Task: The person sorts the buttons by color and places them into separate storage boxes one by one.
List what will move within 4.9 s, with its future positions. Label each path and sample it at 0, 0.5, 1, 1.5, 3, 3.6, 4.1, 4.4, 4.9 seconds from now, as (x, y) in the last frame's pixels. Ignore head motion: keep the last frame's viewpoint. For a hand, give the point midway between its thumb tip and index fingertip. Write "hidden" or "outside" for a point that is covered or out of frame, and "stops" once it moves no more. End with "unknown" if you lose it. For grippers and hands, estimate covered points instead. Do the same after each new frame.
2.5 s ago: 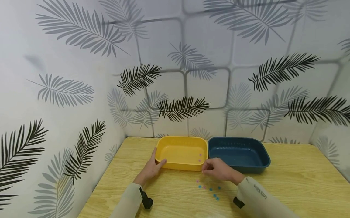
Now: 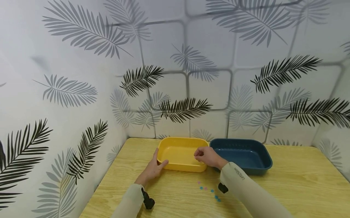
right hand: (194, 153) (194, 152) (193, 152) (197, 150) (203, 179) stops

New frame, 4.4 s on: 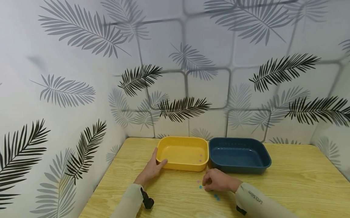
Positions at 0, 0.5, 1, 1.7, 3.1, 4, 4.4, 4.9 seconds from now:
small pink button: (205, 188) (205, 188) (204, 187) (204, 187) (205, 173) (202, 162) (200, 159) (199, 156)
right hand: (201, 181) (201, 181) (201, 181) (201, 181) (203, 168) (200, 157) (198, 155) (198, 152)

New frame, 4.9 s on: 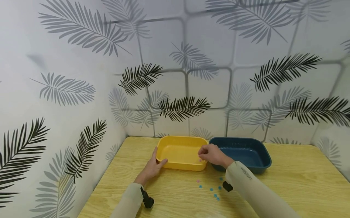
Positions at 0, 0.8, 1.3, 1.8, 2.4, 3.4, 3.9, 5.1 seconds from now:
right hand: (198, 152) (197, 149) (196, 148) (197, 148) (198, 155) (199, 173) (196, 174) (196, 176)

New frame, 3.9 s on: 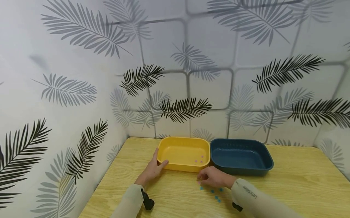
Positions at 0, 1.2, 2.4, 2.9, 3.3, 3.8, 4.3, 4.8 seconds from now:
small pink button: (199, 183) (200, 183) (200, 183) (201, 184) (201, 184) (201, 181) (202, 176) (201, 168)
right hand: (197, 176) (197, 177) (198, 178) (200, 178) (199, 177) (201, 175) (200, 172) (200, 163)

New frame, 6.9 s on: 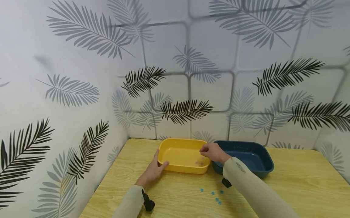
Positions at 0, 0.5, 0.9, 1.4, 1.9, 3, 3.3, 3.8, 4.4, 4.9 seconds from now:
small pink button: (201, 153) (199, 152) (197, 160) stops
right hand: (200, 149) (198, 148) (198, 148) (204, 151) (214, 157) (257, 156) stops

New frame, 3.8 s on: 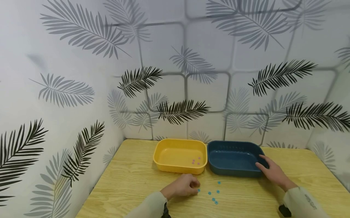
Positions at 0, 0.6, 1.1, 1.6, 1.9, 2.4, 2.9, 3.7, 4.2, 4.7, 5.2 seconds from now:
small blue button: (199, 190) (199, 190) (200, 190) (200, 190) (200, 190) (201, 191) (202, 191) (211, 173) (216, 165) (219, 162) (220, 158)
left hand: (198, 183) (199, 184) (199, 184) (199, 184) (199, 184) (200, 184) (201, 185) (209, 168) (214, 160) (216, 158) (218, 154)

